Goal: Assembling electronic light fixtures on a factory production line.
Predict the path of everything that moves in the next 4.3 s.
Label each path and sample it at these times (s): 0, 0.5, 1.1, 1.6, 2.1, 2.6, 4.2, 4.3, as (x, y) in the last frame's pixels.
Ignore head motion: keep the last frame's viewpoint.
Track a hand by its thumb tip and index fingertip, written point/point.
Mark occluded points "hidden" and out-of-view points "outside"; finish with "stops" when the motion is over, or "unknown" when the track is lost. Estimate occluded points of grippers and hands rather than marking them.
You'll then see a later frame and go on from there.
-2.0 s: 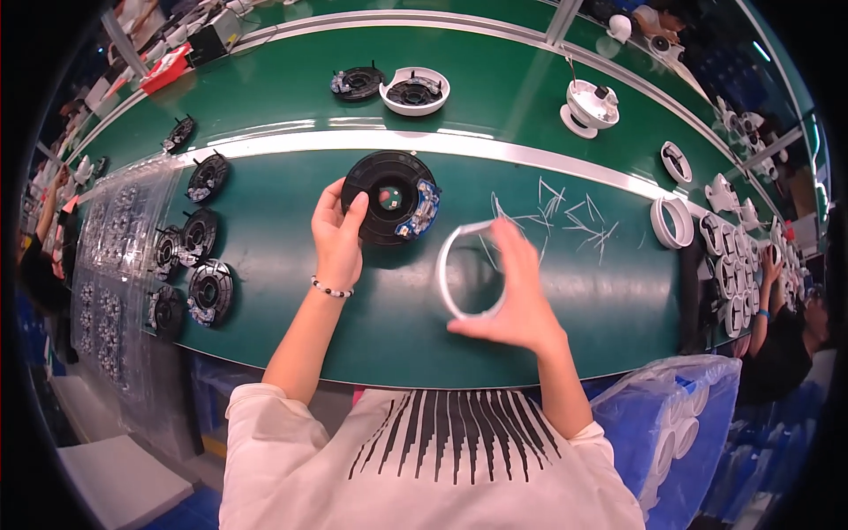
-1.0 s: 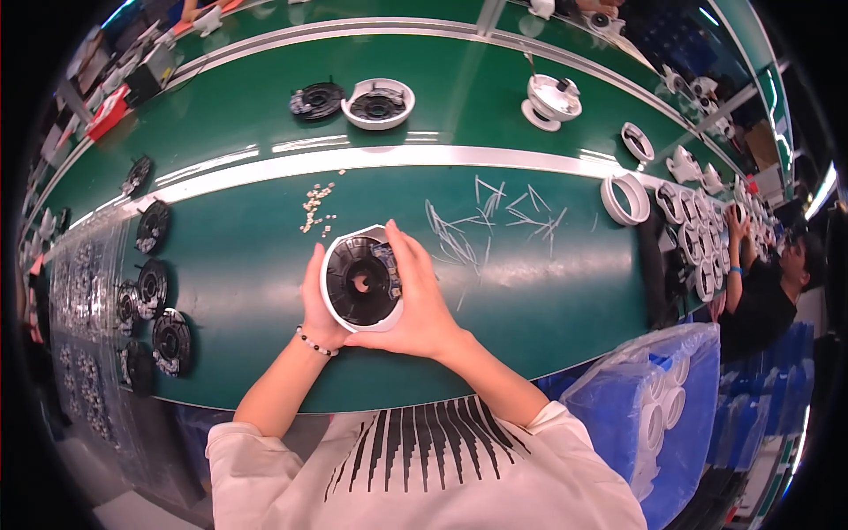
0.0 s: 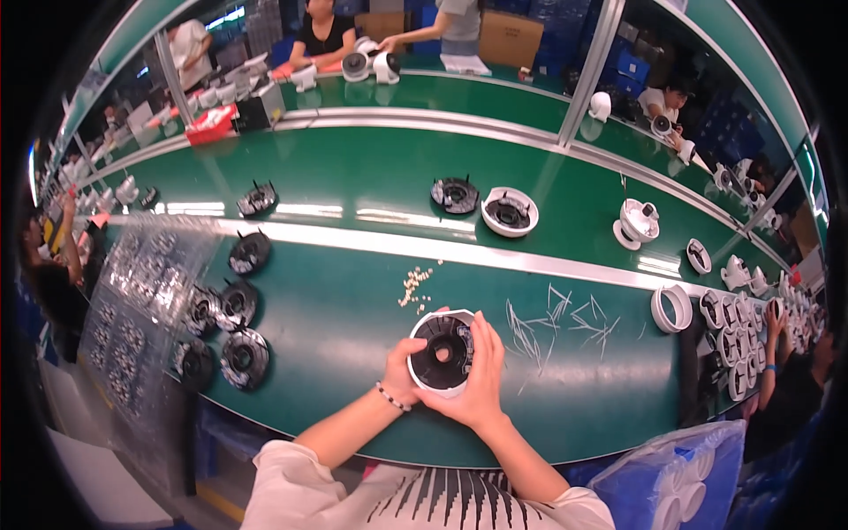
black round module with circuit board: (443, 354) (459, 354) (408, 189) (485, 202) stops
white plastic housing ring: (444, 352) (462, 356) (409, 192) (486, 201) stops
black round module with circuit board: (454, 196) (454, 196) (454, 196) (454, 196) (544, 198) (436, 267) (451, 321) (451, 320)
white plastic housing ring: (673, 307) (673, 307) (673, 307) (679, 314) (670, 312) (651, 294) (471, 322) (470, 322)
left hand: (420, 336)/(451, 313) (428, 316)/(462, 325) (362, 182)/(374, 183) (489, 162)/(490, 140) (501, 188)/(496, 176) (402, 262)/(399, 252) (447, 360)/(452, 309) (440, 365)/(455, 312)
right hand: (420, 387)/(476, 322) (477, 380)/(482, 357) (636, 326)/(654, 313) (654, 331)/(660, 324) (651, 323)/(657, 324) (634, 319)/(634, 318) (456, 341)/(501, 295) (454, 341)/(500, 295)

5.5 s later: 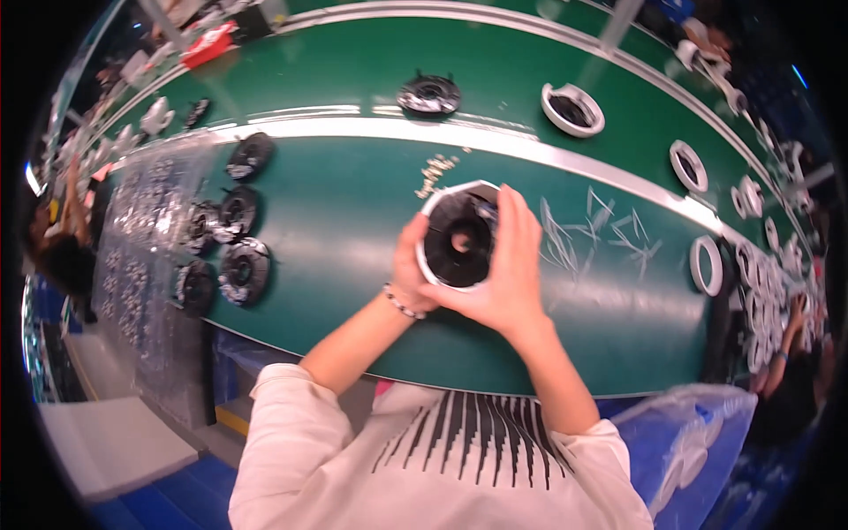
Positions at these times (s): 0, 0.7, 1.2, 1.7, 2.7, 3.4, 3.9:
black round module with circuit board: (461, 240) (474, 247) (426, 104) (423, 76) (545, 88) stops
white plastic housing ring: (462, 238) (482, 247) (435, 102) (428, 76) (547, 86) stops
black round module with circuit board: (428, 95) (428, 95) (428, 95) (428, 95) (562, 129) (486, 226) (503, 225)
white plastic housing ring: (706, 266) (706, 266) (706, 266) (702, 273) (540, 287) (545, 234) (540, 232)
left hand: (415, 210)/(477, 198) (405, 206)/(456, 201) (365, 99)/(385, 96) (372, 68)/(381, 73) (520, 111)/(516, 97) (452, 209)/(444, 192) (481, 233)/(469, 193)
right hand: (431, 286)/(509, 187) (429, 316)/(460, 231) (686, 257)/(711, 252) (687, 279)/(691, 277) (516, 335)/(519, 324) (520, 270)/(584, 201) (526, 260)/(578, 200)

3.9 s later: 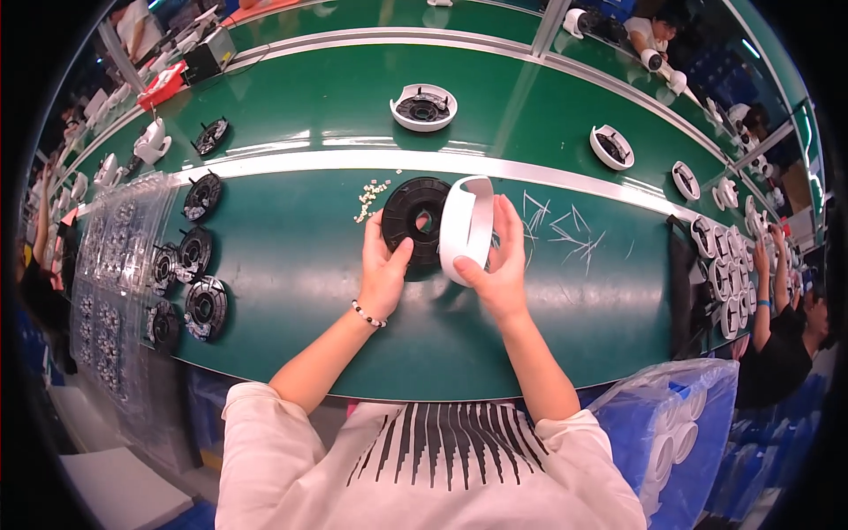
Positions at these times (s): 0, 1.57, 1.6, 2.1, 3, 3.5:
black round module with circuit board: (421, 227) (442, 266) (442, 265) (417, 268) (415, 261) (455, 248)
white plastic housing ring: (466, 231) (453, 264) (453, 263) (424, 269) (415, 259) (457, 247)
left hand: (413, 240)/(398, 205) (397, 238)/(430, 216) (395, 236)/(429, 216) (386, 225)/(430, 208) (388, 233)/(425, 209) (408, 212)/(443, 211)
right hand: (453, 258)/(503, 195) (421, 309)/(479, 223) (422, 308)/(480, 219) (408, 308)/(469, 212) (395, 297)/(461, 207) (427, 303)/(476, 211)

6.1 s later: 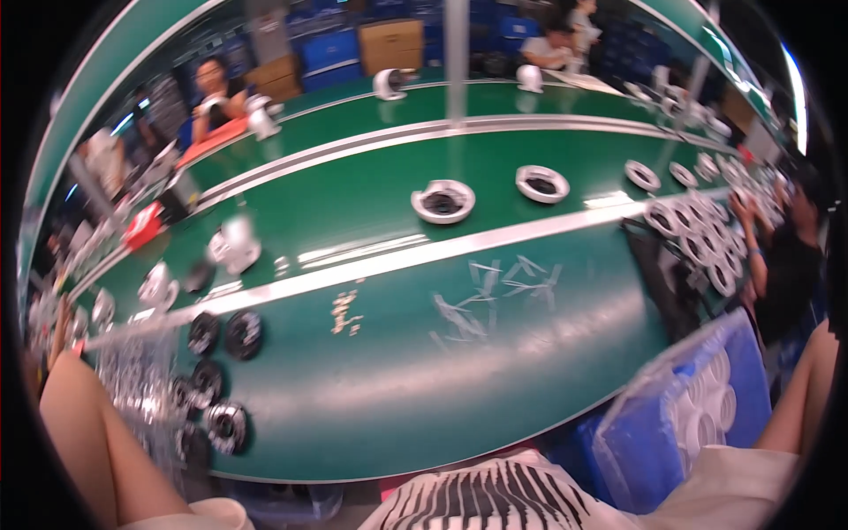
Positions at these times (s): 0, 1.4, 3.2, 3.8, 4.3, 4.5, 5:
black round module with circuit board: (199, 276) (199, 276) (199, 276) (199, 276) (284, 245) (293, 247) hidden
stack of white housing rings: hidden (675, 471) (621, 234) (611, 237) (620, 233) stops
left hand: (256, 373)/(232, 326) (501, 437)/(526, 413) (475, 402)/(493, 368) (482, 405)/(500, 371) (311, 249)/(305, 238) (299, 265)/(293, 253) (299, 340)/(281, 325)

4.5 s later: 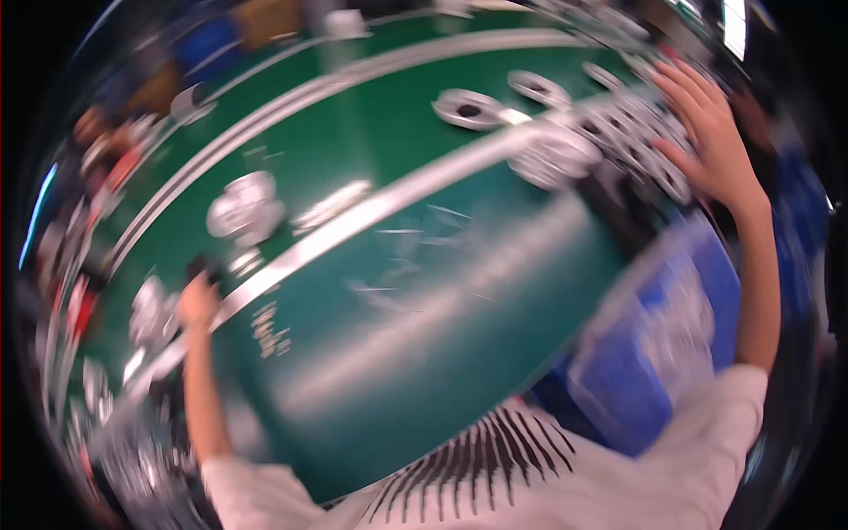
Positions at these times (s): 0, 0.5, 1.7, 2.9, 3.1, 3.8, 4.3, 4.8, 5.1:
black round module with circuit board: (201, 274) hidden (226, 371) stops
stack of white housing rings: (681, 353) (681, 353) (600, 221) (587, 208) stops
white plastic housing ring: hidden (654, 390) hidden hidden hidden hidden (682, 386) (632, 222) (585, 201)
left hand: (217, 286)/(208, 275) (240, 376)/(218, 367) (367, 361)/(372, 338) (352, 357)/(352, 331) (347, 364)/(347, 338) (337, 358)/(336, 331) (338, 363)/(336, 336) (342, 365)/(342, 344) (342, 365)/(341, 344)
right hand: (669, 137)/(665, 83) (689, 382)/(698, 362) (620, 238)/(619, 241) (657, 391)/(660, 374) (642, 390)/(642, 378) (641, 385)/(643, 382) (696, 376)/(699, 376) (622, 186)/(615, 184) (573, 170)/(570, 169)

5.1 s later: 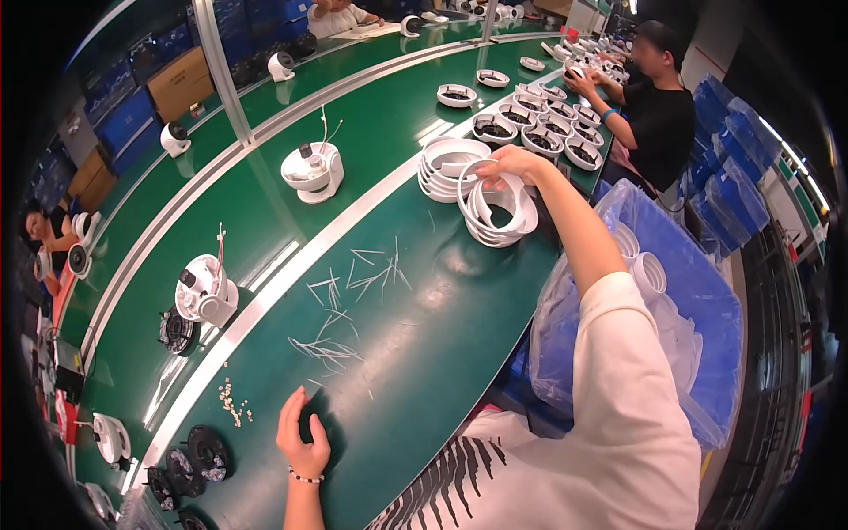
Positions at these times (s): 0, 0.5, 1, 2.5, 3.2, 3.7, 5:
black round module with circuit board: (176, 330) (176, 330) (176, 330) (250, 486) stops
white plastic housing ring: (497, 196) (509, 180) (495, 193) (513, 185) stops
stack of white housing rings: hidden hidden hidden hidden (708, 223) (643, 142) (547, 244)
left hand: (310, 416)/(303, 395) (305, 418)/(296, 397) (299, 418)/(290, 397) (271, 516)/(254, 496) unknown
right hand: (478, 172)/(476, 173) (505, 163)/(509, 167) (493, 174)/(503, 177) (524, 224)/(521, 193) (659, 168)/(658, 160) (678, 190)/(674, 190) (539, 282)/(515, 279)

